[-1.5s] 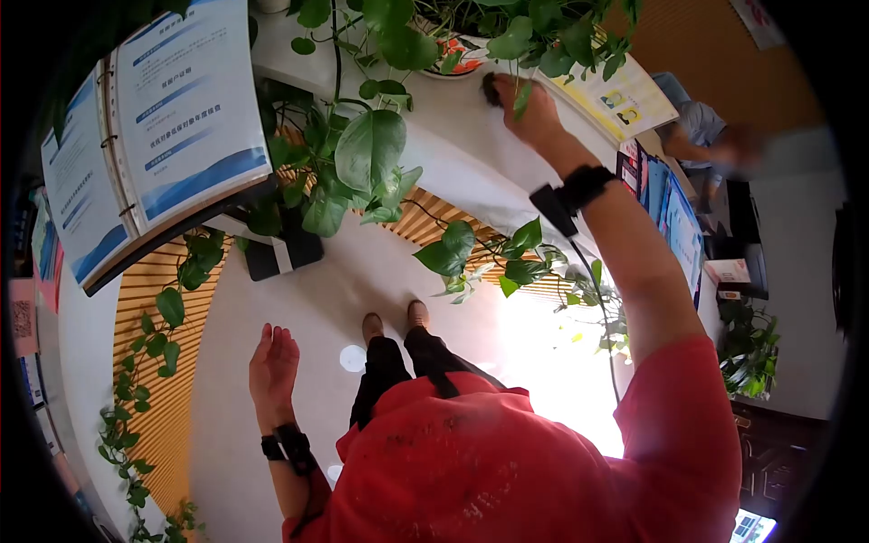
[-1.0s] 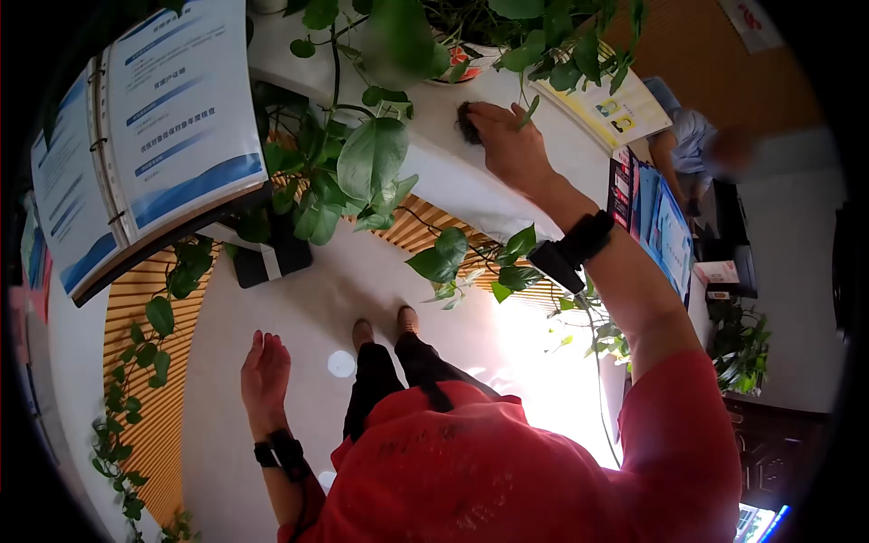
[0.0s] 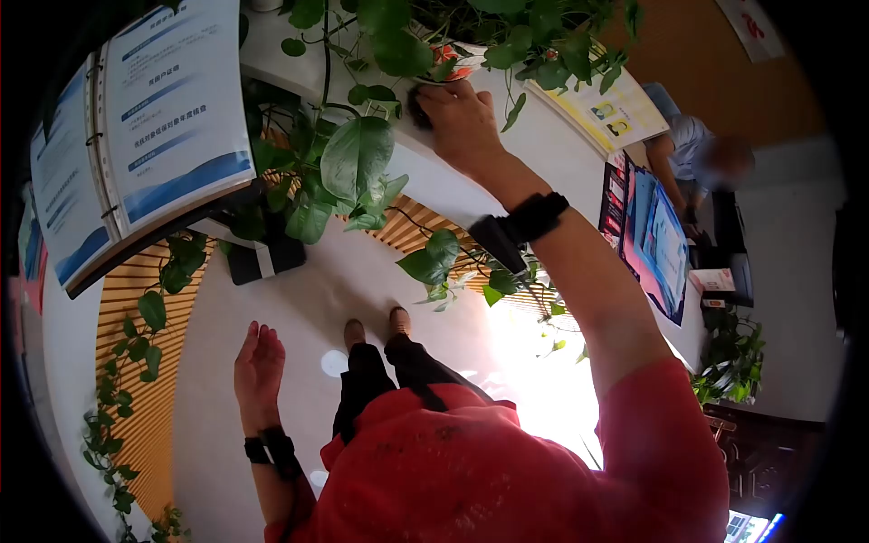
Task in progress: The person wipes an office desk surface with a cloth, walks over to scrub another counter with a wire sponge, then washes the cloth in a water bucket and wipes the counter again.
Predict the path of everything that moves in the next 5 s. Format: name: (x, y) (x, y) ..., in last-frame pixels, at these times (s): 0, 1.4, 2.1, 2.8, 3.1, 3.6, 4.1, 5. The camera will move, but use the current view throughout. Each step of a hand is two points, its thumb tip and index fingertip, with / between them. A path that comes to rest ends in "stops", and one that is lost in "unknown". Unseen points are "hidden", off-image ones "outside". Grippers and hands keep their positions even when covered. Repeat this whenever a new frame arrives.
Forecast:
steel wire sponge: (420, 107) (416, 107) (418, 123) (469, 108) (475, 111) (480, 103) (483, 132) (490, 124)
left hand: (253, 334)/(255, 324) (248, 337)/(248, 325) (248, 332)/(247, 318) (241, 334)/(241, 321) (239, 335)/(239, 321) (238, 330)/(238, 316) (235, 339)/(235, 326) unknown
right hand: (451, 125)/(431, 107) (444, 126)/(431, 113) (449, 137)/(440, 129) (476, 130)/(464, 118) (489, 132)/(475, 119) (490, 113)/(485, 99) (466, 110)/(479, 106) (472, 103)/(482, 103)

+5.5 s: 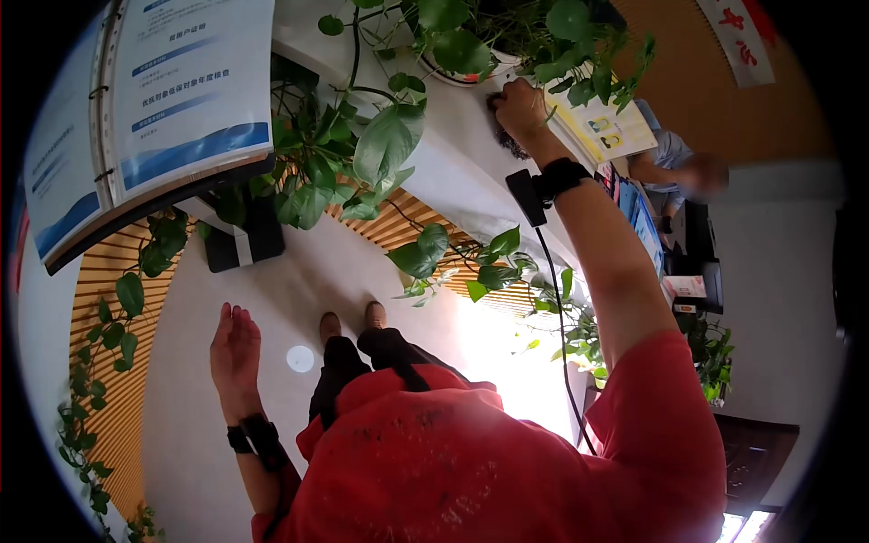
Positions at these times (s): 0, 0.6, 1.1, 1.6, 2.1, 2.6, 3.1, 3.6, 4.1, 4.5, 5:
steel wire sponge: (501, 125) (459, 131) (451, 124) (439, 106) (451, 120) (434, 113) (470, 123) (489, 95) (491, 107) (490, 115) (497, 118)
left hand: (227, 317)/(228, 304) (229, 317)/(231, 305) (222, 331)/(223, 318) (229, 336)/(229, 322) (228, 337)/(228, 323) (240, 325)/(240, 313) (250, 312)/(250, 299) (251, 319)/(251, 306) (263, 312)/(262, 299) (256, 318)/(255, 304) (254, 318)/(254, 305)
right hand: (489, 104)/(494, 104) (467, 107)/(473, 106) (459, 112)/(460, 107) (464, 124)/(448, 103) (469, 129)/(449, 107) (457, 125)/(441, 104) (489, 131)/(474, 111) (507, 107)/(492, 91) (510, 116)/(497, 100) (503, 129)/(492, 110) (507, 135)/(496, 121)

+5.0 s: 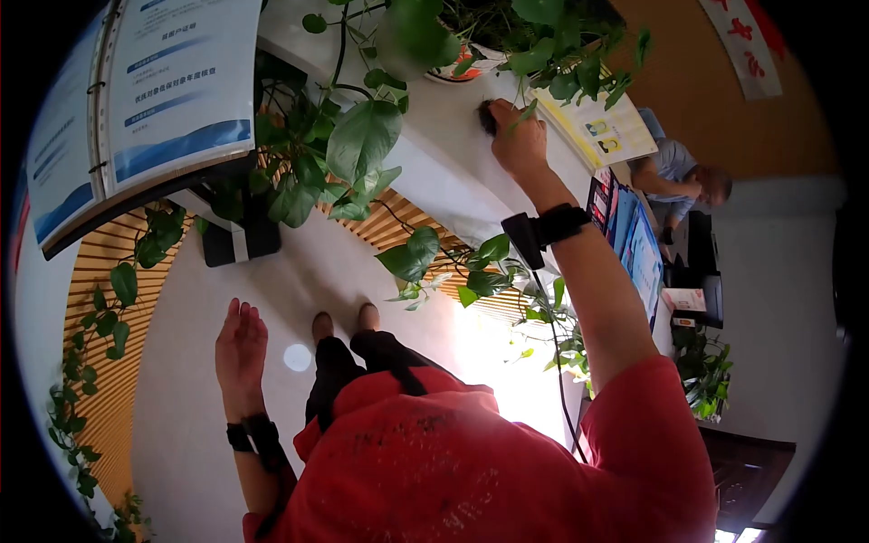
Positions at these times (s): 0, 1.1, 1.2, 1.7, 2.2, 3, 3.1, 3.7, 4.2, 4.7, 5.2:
steel wire sponge: (487, 118) (464, 114) (439, 121) (453, 125) (424, 100) (467, 111) (474, 104) (442, 117) (444, 115) (442, 110) (448, 109)
left hand: (234, 313)/(235, 300) (224, 315)/(226, 302) (224, 317)/(226, 303) (219, 323)/(220, 310) (225, 320)/(225, 307) (246, 323)/(245, 308) (243, 318)/(242, 304) (242, 318)/(242, 305) (246, 311)/(245, 298) (238, 314)/(238, 304) (238, 309)/(239, 298)
right hand: (497, 136)/(486, 121) (477, 131)/(464, 118) (471, 134)/(455, 118) (466, 137)/(451, 117) (450, 116)/(432, 99) (487, 126)/(472, 105) (483, 121)/(468, 102) (468, 129)/(452, 106) (459, 132)/(447, 112) (457, 123)/(443, 100) (467, 124)/(452, 101)

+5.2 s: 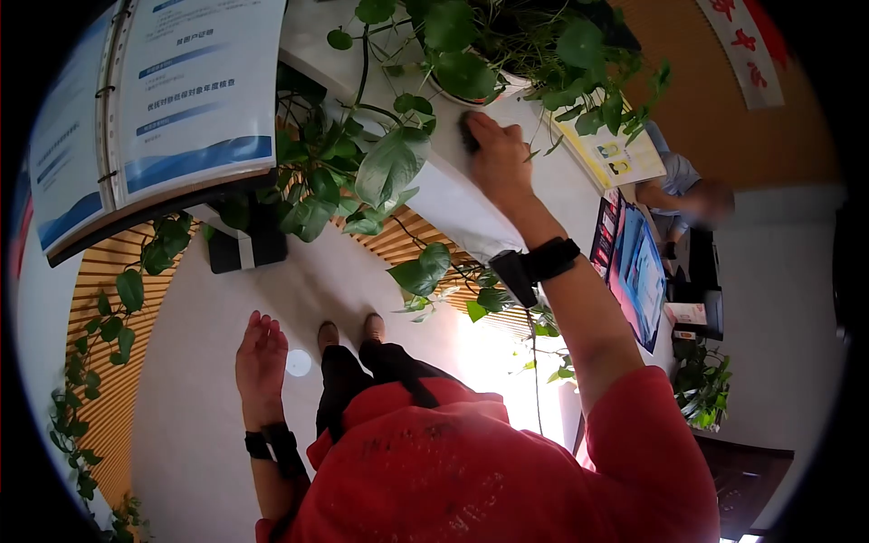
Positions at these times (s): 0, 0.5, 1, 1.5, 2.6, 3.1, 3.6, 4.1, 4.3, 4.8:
steel wire sponge: (468, 132) (448, 138) (497, 116) (487, 131) (498, 131) (472, 141) (469, 142) (448, 128) (445, 130) (464, 134)
right hand: (488, 148)/(473, 124) (479, 155)/(457, 129) (512, 132)/(496, 110) (508, 139)/(490, 119) (507, 147)/(493, 129) (497, 153)/(482, 134) (480, 151)/(464, 128) (469, 144)/(453, 124) (466, 145)/(448, 123) (483, 147)/(470, 128)

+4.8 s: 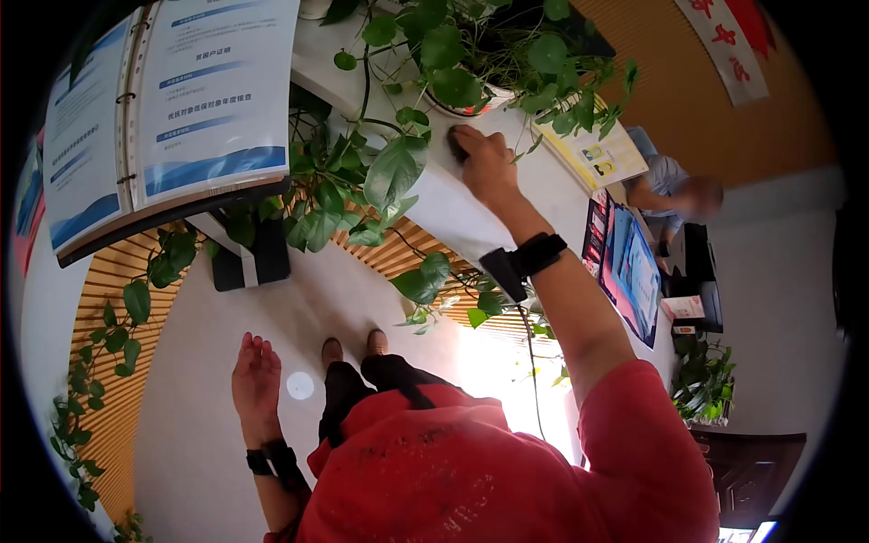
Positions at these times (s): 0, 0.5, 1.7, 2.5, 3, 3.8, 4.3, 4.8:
steel wire sponge: (458, 144) (484, 129) (453, 139) (492, 129) (486, 126) (486, 131) (476, 137) (478, 143)
left hand: (247, 347)/(248, 334) (250, 338)/(252, 326) (271, 331)/(271, 320) (261, 340)/(264, 331) (260, 348)/(262, 338) (272, 349)/(273, 339) stops
right hand: (476, 154)/(463, 139) (497, 142)/(482, 128) (472, 156)/(456, 136) (502, 144)/(490, 129) (496, 140)/(485, 126) (493, 146)/(490, 126) (485, 149)/(483, 134) (485, 159)/(481, 147)

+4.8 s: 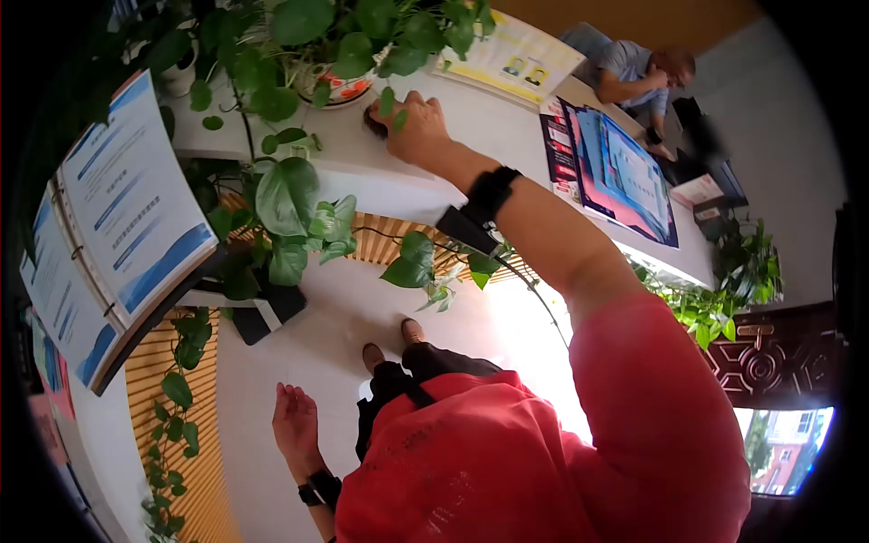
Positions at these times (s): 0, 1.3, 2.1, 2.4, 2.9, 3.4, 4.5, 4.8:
steel wire sponge: (376, 119) (681, 377) (634, 527) (646, 528) outside outside outside outside
left hand: (281, 396)/(281, 385) (446, 385)/(456, 386) (646, 404)/(644, 402) (676, 410)/(674, 408) (666, 473)/(663, 476) (613, 539)/(610, 542) outside outside
right hand: (390, 130)/(383, 121) (689, 380)/(688, 357) (635, 530)/(639, 525) (647, 529)/(650, 525) outside outside outside outside

